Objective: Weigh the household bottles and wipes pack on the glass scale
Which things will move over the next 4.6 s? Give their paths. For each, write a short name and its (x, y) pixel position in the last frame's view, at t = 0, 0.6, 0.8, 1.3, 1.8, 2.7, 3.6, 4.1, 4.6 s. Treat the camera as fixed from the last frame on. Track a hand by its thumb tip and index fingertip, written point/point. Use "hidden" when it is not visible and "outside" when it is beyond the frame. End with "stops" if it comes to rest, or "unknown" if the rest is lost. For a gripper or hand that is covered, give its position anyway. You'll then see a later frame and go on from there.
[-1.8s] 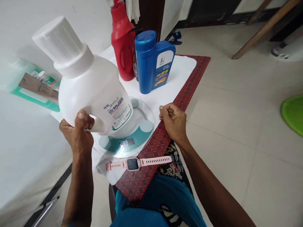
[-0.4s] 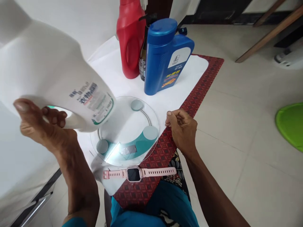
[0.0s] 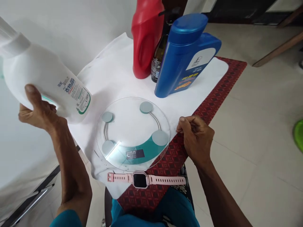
white detergent bottle with green label: (47, 81) (51, 70) (55, 68) (52, 63) stops
red detergent bottle with clear cap: (146, 38) (146, 38) (146, 38) (146, 38) (146, 38) (141, 25) (108, 99) (107, 99) hidden
left hand: (24, 85)/(39, 108) (35, 73)/(40, 76) (39, 72)/(39, 74) (79, 67)/(60, 62) (160, 51)/(146, 51) (147, 30)/(137, 45) (105, 120)/(96, 128) (70, 124)/(85, 129) unknown
right hand: (180, 116)/(180, 127) (178, 116)/(179, 127) (178, 115)/(179, 127) (180, 116)/(180, 127) (184, 116)/(183, 128) (187, 116)/(184, 127) (182, 116)/(182, 127) stops

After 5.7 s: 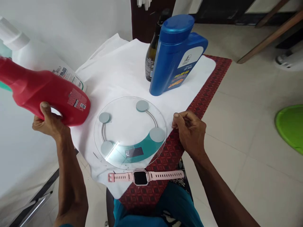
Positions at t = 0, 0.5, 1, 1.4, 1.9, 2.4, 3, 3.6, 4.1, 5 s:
red detergent bottle with clear cap: (52, 96) (59, 86) (54, 86) stops
blue plastic bottle: (176, 58) (176, 58) (176, 58) (176, 58) (176, 58) (178, 59) (178, 60) (111, 97) (126, 118) (117, 104)
left hand: (41, 99)/(49, 119) (44, 89)/(52, 104) (69, 82)/(63, 82) (123, 57)/(114, 59) (138, 55)/(128, 66) (185, 64)/(164, 55) (184, 66)/(166, 66) (129, 117)/(106, 92) (135, 135)/(117, 125) (125, 123)/(107, 117)
right hand: (174, 112)/(176, 123) (173, 113)/(175, 122) (176, 113)/(176, 123) (179, 113)/(179, 124) (181, 113)/(180, 124) (181, 112)/(180, 124) (182, 111)/(180, 123) (179, 114)/(178, 123) stops

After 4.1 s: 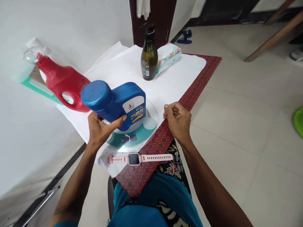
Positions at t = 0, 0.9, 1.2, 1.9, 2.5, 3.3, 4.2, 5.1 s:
blue plastic bottle: (121, 106) (113, 95) (98, 67) (99, 63) (102, 55) (99, 55) stops
dark green pump bottle: (149, 59) (149, 59) (149, 59) (149, 59) (149, 59) (149, 53) (118, 102) (120, 102)
left hand: (126, 117)/(114, 111) (119, 108)/(107, 105) (104, 78)/(89, 77) (105, 64)/(95, 68) (120, 65)/(94, 56) (157, 58)/(146, 51) (131, 111)/(119, 94) (135, 121)/(121, 93)
right hand: (164, 104)/(166, 113) (165, 104)/(167, 113) (167, 104)/(167, 113) (168, 103)/(168, 112) (169, 102)/(169, 112) (170, 102)/(170, 112) (166, 103)/(167, 112) (166, 103)/(167, 112)

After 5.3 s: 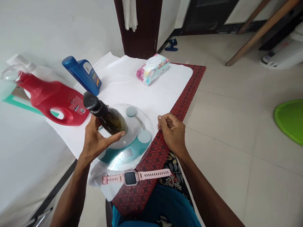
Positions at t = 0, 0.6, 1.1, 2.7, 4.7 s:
dark green pump bottle: (110, 118) (100, 86) hidden (98, 83) (98, 83)
pink and teal wipes pack: (153, 69) (153, 69) (153, 69) hidden (133, 81)
left hand: (124, 131)/(108, 110) (116, 91)/(99, 83) unknown
right hand: (158, 116)/(160, 125) (160, 115)/(162, 125) (160, 114)/(162, 124) (162, 115)/(164, 125) (121, 85)/(131, 78)

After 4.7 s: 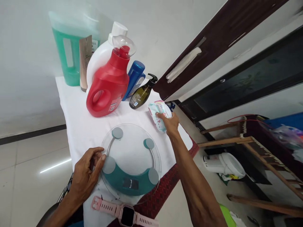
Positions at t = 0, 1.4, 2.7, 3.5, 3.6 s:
red detergent bottle with clear cap: (109, 85) (110, 87) (167, 154) (167, 154) (165, 155)
pink and teal wipes pack: (160, 115) (148, 107) stops
left hand: (106, 154)/(104, 152) (102, 155)/(103, 160) (101, 156)/(100, 159) (100, 154)/(99, 156) (100, 154)/(99, 156)
right hand: (156, 113)/(166, 114) (87, 89)/(91, 104) (202, 181)/(174, 188) (210, 190)/(178, 175) (205, 185)/(178, 174)

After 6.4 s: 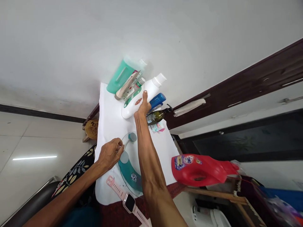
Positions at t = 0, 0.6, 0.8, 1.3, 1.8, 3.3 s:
white detergent bottle with green label: (141, 98) (173, 124) (178, 146) (180, 153) (182, 153) (191, 142)
left hand: (121, 146)/(121, 149) (120, 146)/(120, 148) (121, 146)/(120, 147) (122, 146)/(121, 146) (122, 146)/(120, 146) (129, 146)/(123, 146)
right hand: (145, 89)/(142, 100) (211, 136)/(187, 150) (215, 162)/(195, 174) (215, 172)/(193, 175) (225, 185)/(194, 176) (204, 145)/(194, 148)

